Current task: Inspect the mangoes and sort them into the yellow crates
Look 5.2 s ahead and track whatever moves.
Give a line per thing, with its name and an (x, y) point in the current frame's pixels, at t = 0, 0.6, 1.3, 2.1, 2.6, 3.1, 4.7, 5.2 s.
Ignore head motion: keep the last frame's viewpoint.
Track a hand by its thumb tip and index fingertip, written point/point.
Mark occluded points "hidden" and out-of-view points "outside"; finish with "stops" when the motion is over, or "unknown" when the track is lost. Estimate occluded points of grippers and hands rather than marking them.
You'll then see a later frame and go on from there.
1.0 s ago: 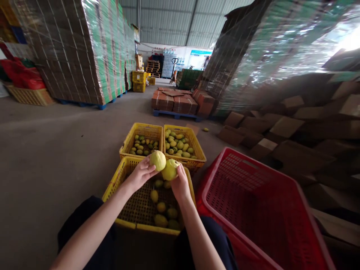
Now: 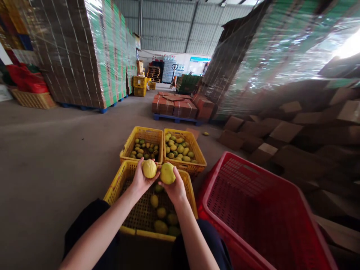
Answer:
pale yellow mango: (150, 169) (148, 168) (159, 169) (153, 180) outside hidden hidden hidden
yellow-green mango: (168, 173) (167, 175) (175, 170) (176, 176) (201, 185) (197, 182) hidden hidden
left hand: (145, 158)/(152, 157) (144, 160)/(153, 161) (162, 175)/(155, 160) (154, 170)/(160, 179) (164, 246)/(163, 255) (151, 196)/(154, 205) (140, 216)/(139, 212) (139, 223)/(136, 220)
right hand: (173, 165)/(167, 164) (172, 163)/(166, 169) (167, 180)/(181, 165) (182, 167)/(175, 170) (208, 178)/(199, 177) (200, 176)/(197, 176) (168, 186)/(166, 186) (179, 184)/(177, 180)

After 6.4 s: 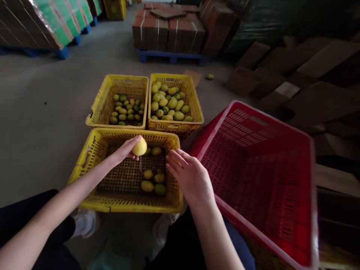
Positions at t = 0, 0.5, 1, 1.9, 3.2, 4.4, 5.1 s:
long yellow mango: (139, 146) (176, 164) (195, 162) (185, 158) (206, 165) (205, 160) (130, 171)
green mango: (147, 151) (147, 151) (147, 151) (136, 165) (163, 159) (159, 161) (84, 165)
left hand: (142, 138)/(144, 145) (140, 164)/(140, 166) (145, 158)/(147, 151) (140, 169)/(135, 165) (154, 159)/(154, 155) (159, 156)/(160, 158) (97, 186)/(97, 148)
right hand: (183, 155)/(178, 151) (180, 155)/(170, 150) (198, 158)/(190, 148) (190, 151)/(181, 144) (212, 160)/(202, 152) (214, 155)/(203, 151) (111, 183)/(133, 163)

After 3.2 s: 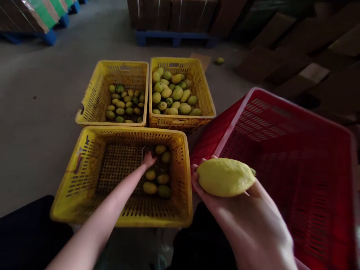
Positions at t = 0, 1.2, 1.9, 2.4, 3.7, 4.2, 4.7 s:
long yellow mango: (226, 177) (226, 172) (122, 203) (116, 208) (121, 190) (93, 176) (31, 197)
green mango: (166, 157) (161, 161) (41, 203) (66, 219) (66, 192) (94, 197) (90, 213)
left hand: (156, 158)/(155, 153) (162, 155)/(162, 158) (59, 245)/(66, 170) (88, 251)/(78, 190) (53, 170)/(76, 170) (91, 165)/(102, 172) outside/(44, 178)
right hand: (234, 170)/(219, 159) (241, 167)/(224, 160) (88, 230)/(125, 190) (93, 231)/(118, 178) (116, 190)/(125, 168) (65, 224)/(88, 182) (77, 220)/(91, 186)

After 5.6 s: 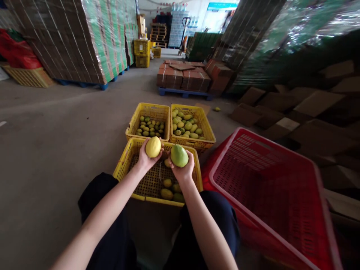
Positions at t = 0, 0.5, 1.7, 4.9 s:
long yellow mango: (153, 147) (163, 151) (135, 149) hidden
green mango: (179, 155) (181, 155) (157, 180) hidden
bumpy yellow-green mango: (166, 194) (166, 194) hidden (167, 185)
left hand: (150, 139)/(158, 138) (158, 143)/(163, 136) (130, 146)/(135, 139) (166, 187)/(163, 185)
right hand: (184, 150)/(175, 148) (192, 148)/(187, 145) (160, 167)/(160, 164) (199, 151)/(200, 149)

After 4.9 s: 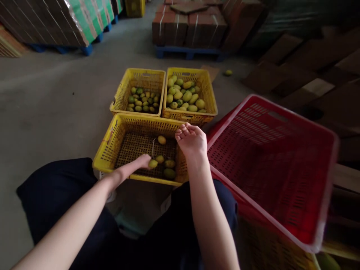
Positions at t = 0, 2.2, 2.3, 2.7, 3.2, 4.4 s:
bumpy yellow-green mango: (152, 164) (217, 139) (213, 139) (182, 146) (158, 142) (153, 126)
small yellow-green mango: (160, 159) hidden hidden (146, 126) (125, 132) (134, 123)
right hand: (187, 126)/(189, 123) (228, 133)/(220, 132) (225, 132)/(217, 130) (193, 130)/(179, 134) (158, 140)/(161, 130) (166, 107)/(156, 115)

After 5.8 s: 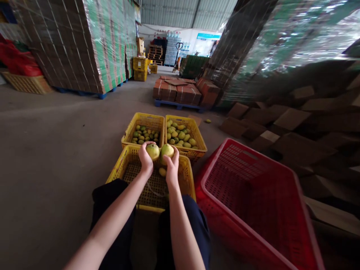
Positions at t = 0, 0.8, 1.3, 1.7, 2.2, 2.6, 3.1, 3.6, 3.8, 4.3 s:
bumpy yellow-green mango: (167, 153) (167, 160) (170, 159) (173, 159) (173, 158) (173, 158) (172, 156) (177, 154) (179, 154) (180, 154)
small yellow-green mango: (152, 151) (151, 157) (151, 156) (158, 157) (155, 152) (158, 150) (159, 150) (159, 150) (162, 152) (162, 151)
left hand: (145, 144)/(153, 144) (146, 145)/(154, 143) (147, 142)/(151, 147) (154, 148)/(159, 151) (151, 144)/(160, 146) (153, 141)/(162, 146) (158, 143)/(160, 145) (165, 160)/(158, 142) (168, 163)/(162, 145) (167, 162)/(160, 144)

